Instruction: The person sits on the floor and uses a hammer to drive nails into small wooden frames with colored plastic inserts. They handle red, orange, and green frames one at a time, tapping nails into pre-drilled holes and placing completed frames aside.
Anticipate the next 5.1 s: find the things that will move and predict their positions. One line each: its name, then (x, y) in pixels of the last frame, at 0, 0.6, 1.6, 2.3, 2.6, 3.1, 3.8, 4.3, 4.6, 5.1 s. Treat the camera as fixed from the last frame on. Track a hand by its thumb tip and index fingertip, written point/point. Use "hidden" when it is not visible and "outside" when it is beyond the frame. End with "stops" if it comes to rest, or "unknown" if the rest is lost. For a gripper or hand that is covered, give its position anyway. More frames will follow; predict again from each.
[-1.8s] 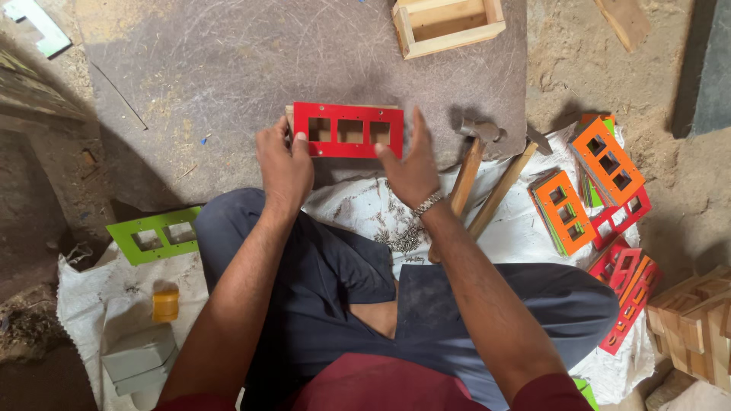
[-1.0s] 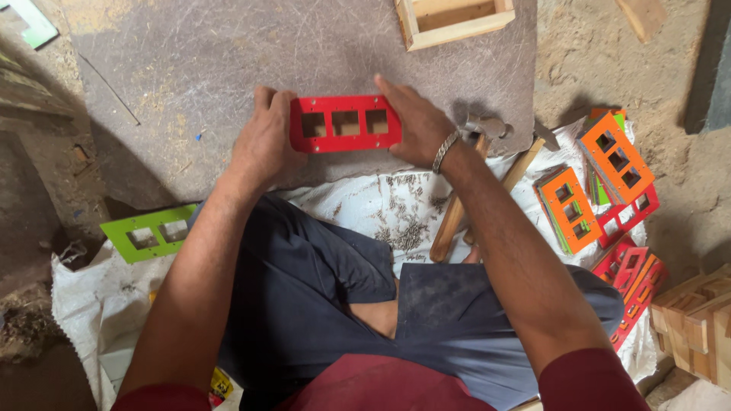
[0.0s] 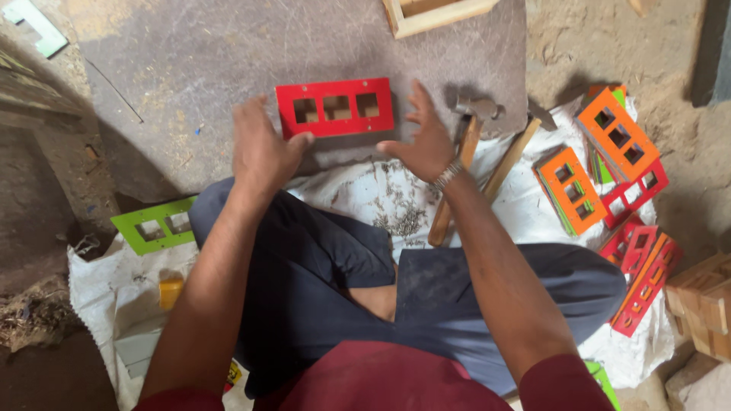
ball-peen hammer with wooden handle: (463, 163) (456, 163) (463, 156) (464, 157) (426, 142) (402, 122) (414, 115) (400, 123) (453, 87) (402, 112)
left hand: (306, 131)/(263, 94) (400, 238)/(399, 229) (364, 79)/(372, 71) (368, 87)/(372, 81) (362, 87)/(365, 65) (361, 88)/(343, 57) (362, 89)/(340, 52) (361, 92)/(339, 52) (355, 91)/(330, 48) (346, 90)/(332, 48)
right hand: (385, 152)/(422, 83) (428, 196)/(459, 177) (438, 187)/(450, 174) (443, 182)/(454, 164) (414, 179)/(439, 139) (400, 166)/(414, 125) (407, 162)/(425, 121) (401, 168)/(417, 128) (437, 145)/(468, 101) (398, 163)/(416, 122)

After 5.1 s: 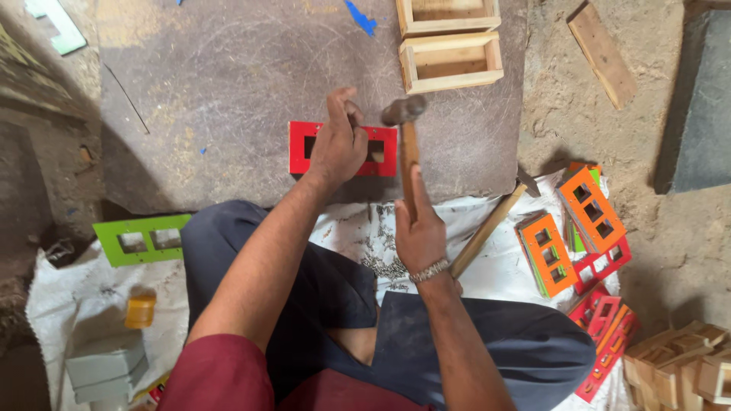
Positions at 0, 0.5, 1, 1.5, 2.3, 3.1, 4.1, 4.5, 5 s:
ball-peen hammer with wooden handle: (409, 160) (424, 190) (453, 235) (457, 227) (456, 227) (455, 222) (391, 185) (364, 159) (362, 158)
left hand: (355, 129)/(348, 90) (354, 129)/(350, 92) (305, 171)/(306, 99) (345, 197)/(345, 147) (402, 261)/(402, 259) (324, 119)/(333, 111) (325, 121)/(328, 101) (323, 123)/(300, 82) (323, 124)/(298, 81)
right hand: (397, 206)/(419, 171) (406, 218)/(438, 187) (442, 243)/(462, 218) (449, 239)/(466, 216) (446, 235)/(465, 214) (445, 231)/(468, 212) (377, 229)/(400, 191) (357, 203)/(373, 163) (356, 202)/(370, 161)

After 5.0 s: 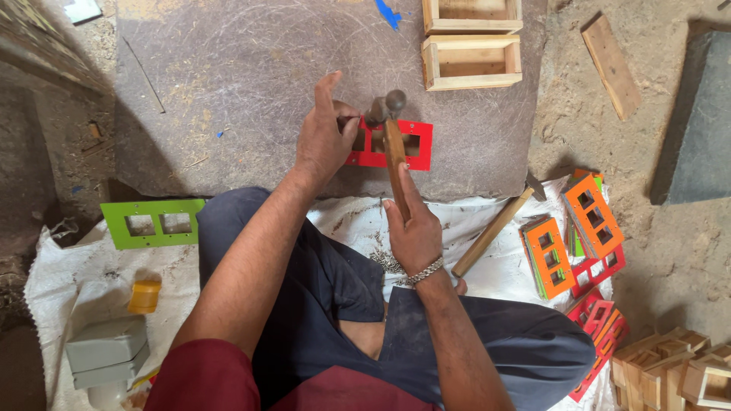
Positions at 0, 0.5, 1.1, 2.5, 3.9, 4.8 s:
wooden frame with red three-hole plate: (379, 143) (383, 143) (384, 143) (364, 147) stops
ball-peen hammer with wooden handle: (395, 158) (564, 201) (441, 170) (462, 230) (452, 224) (441, 208)
left hand: (354, 120)/(336, 75) (340, 120)/(331, 76) (358, 123)/(352, 88) (407, 221)/(419, 192) (396, 123)/(400, 118) (396, 133)/(404, 125)
right hand: (385, 201)/(404, 162) (456, 213)/(528, 202) (413, 222)/(450, 189) (441, 249)/(472, 224) (435, 241)/(460, 215) (421, 243)/(451, 212)

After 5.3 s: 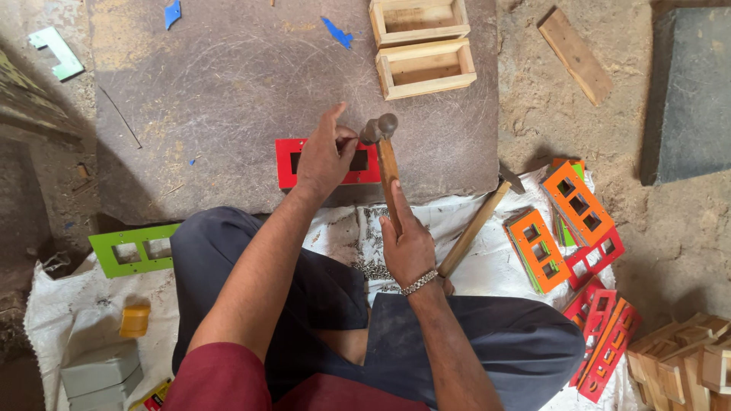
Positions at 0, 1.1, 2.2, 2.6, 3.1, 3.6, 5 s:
ball-peen hammer with wooden handle: (389, 177) (379, 177) (419, 242) (420, 247) (423, 237) (419, 229) (349, 157)
left hand: (353, 142)/(342, 104) (339, 141)/(328, 102) (372, 188)/(364, 172) (370, 276)/(371, 272) (316, 166)/(324, 155) (294, 140)/(299, 135) (284, 139)/(264, 108)
right hand: (380, 218)/(396, 180) (383, 207)/(401, 174) (407, 255)/(430, 228) (408, 254)/(429, 227) (410, 248)/(434, 222) (398, 250)/(433, 223) (341, 211)/(359, 172)

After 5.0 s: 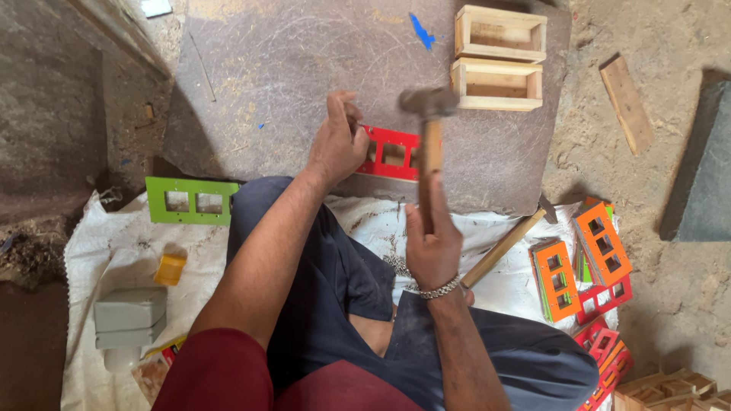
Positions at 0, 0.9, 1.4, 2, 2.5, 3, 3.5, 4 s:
wooden frame with red three-hole plate: (386, 153) (386, 153) (386, 152) (510, 151) (593, 138) stops
ball-peen hammer with wooden handle: (431, 160) (438, 158) (458, 229) (487, 249) (496, 256) (494, 251) (474, 250) (541, 216)
open wooden box frame: (497, 85) (497, 85) (497, 85) (497, 85) (504, 90) (433, 159) (415, 168) (411, 154)
left hand: (357, 128)/(349, 94) (352, 127)/(346, 99) (372, 146)/(370, 110) (544, 179)/(519, 134) (561, 135)/(558, 86) (437, 190)/(429, 178) (408, 168)/(406, 149) (386, 161)/(405, 129)
right hand: (410, 209)/(439, 177) (414, 200)/(444, 171) (437, 251)/(479, 220) (479, 255)/(492, 245) (494, 262)/(499, 250) (488, 256)/(497, 245) (467, 255)/(485, 241) (492, 262)/(545, 246)

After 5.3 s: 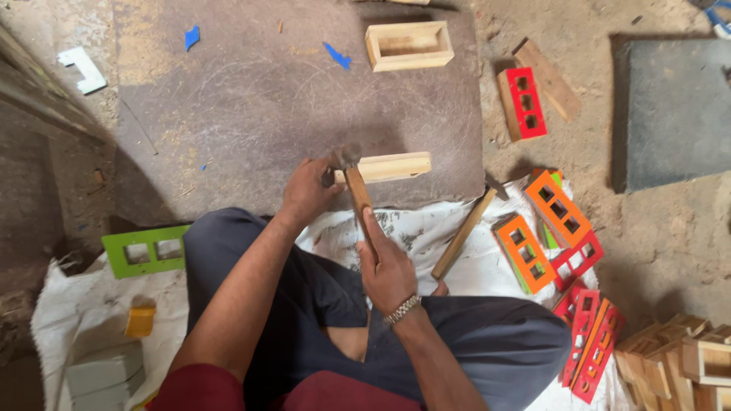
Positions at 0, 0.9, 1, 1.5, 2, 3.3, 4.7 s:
ball-peen hammer with wooden handle: (361, 203) (442, 211) (442, 208) (434, 208) (427, 206) (421, 216) (421, 216)
open wooden box frame: (380, 169) (364, 163) (364, 163) (364, 163) (364, 163) (322, 180) (322, 176)
orange three-hole plate: (525, 253) (525, 253) (525, 253) (510, 251) (506, 232) (326, 171) (321, 173)
left hand: (343, 187)/(337, 165) (500, 234)/(511, 230) (512, 234)/(519, 234) (518, 238)/(518, 236) (499, 236)/(500, 227) (295, 200)/(262, 140) (301, 199)/(289, 184)
right hand: (357, 248)/(370, 211) (426, 222)/(452, 203) (428, 223)/(449, 206) (432, 224)/(442, 210) (421, 226)/(426, 216) (347, 202)/(377, 146) (352, 205)/(387, 150)

